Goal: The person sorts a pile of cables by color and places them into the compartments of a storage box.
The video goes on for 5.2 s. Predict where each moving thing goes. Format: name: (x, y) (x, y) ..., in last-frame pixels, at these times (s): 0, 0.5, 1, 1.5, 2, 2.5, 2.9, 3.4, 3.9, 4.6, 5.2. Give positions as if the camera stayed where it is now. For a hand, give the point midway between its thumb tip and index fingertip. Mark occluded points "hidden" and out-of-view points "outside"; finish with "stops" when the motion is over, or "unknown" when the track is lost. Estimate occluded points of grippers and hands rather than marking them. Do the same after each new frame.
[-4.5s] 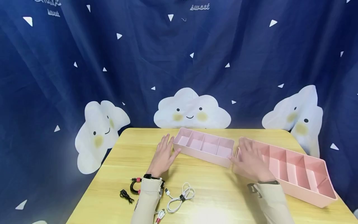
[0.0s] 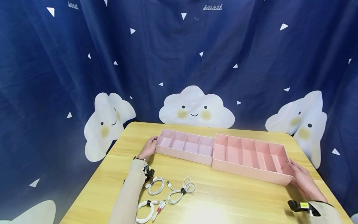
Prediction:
small lilac divided storage box: (185, 147) (176, 149) (168, 150) (164, 151) stops
large pink divided storage box: (252, 159) (241, 157) (233, 155) (229, 156) stops
left hand: (156, 139) (146, 142) (138, 146) (134, 146) (134, 146) (134, 147) (133, 147) (133, 147) (133, 147) (133, 148) (134, 155)
right hand: (289, 161) (277, 156) (267, 152) (263, 154) (259, 152) (260, 150) (254, 148) (254, 148) unknown

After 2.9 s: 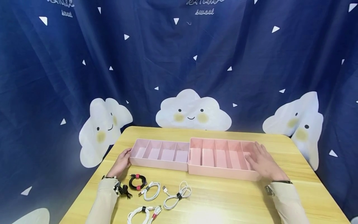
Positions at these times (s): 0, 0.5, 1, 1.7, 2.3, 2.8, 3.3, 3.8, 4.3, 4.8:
left hand: (129, 151) (129, 151) (129, 151) (129, 153) (129, 159) (133, 166) (141, 172) (147, 184) (150, 192) (150, 196)

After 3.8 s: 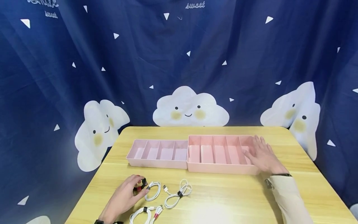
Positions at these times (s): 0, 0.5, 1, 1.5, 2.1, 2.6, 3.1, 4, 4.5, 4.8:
coiled white cable with black strap: (153, 190) (153, 190) (153, 190) (153, 190) (153, 192) (153, 193) (153, 192) (156, 189) (156, 186) (158, 184)
left hand: (146, 185) (150, 193) (150, 197) (149, 197) (150, 197) (150, 197) (151, 197) (154, 193) (155, 190) (155, 187)

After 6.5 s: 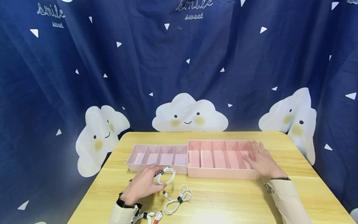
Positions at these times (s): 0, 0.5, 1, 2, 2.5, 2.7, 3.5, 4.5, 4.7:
coiled white cable with black strap: (166, 176) (167, 174) (170, 171) (174, 164) (177, 161) (178, 159) (181, 157) (183, 154) (183, 154)
left hand: (165, 178) (166, 177) (167, 175) (171, 168) (173, 166) (175, 163) (180, 158) stops

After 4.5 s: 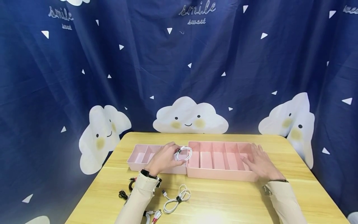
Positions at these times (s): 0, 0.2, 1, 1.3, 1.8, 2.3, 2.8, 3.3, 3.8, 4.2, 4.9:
coiled white cable with black strap: (183, 154) (184, 153) (186, 152) (187, 151) (189, 151) (190, 151) stops
left hand: (182, 157) (182, 157) (183, 156) (184, 156) (186, 156) (187, 156) (188, 155) (188, 155) (188, 156) stops

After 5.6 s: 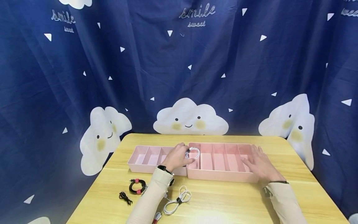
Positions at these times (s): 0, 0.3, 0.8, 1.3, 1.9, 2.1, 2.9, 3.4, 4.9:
coiled white cable with black strap: (192, 154) (192, 154) (193, 154) (194, 154) (194, 156) (194, 156) (194, 156) (193, 158) (194, 166)
left hand: (191, 158) (191, 158) (191, 157) (192, 157) (192, 158) (192, 158) (193, 159) (193, 158) (179, 158)

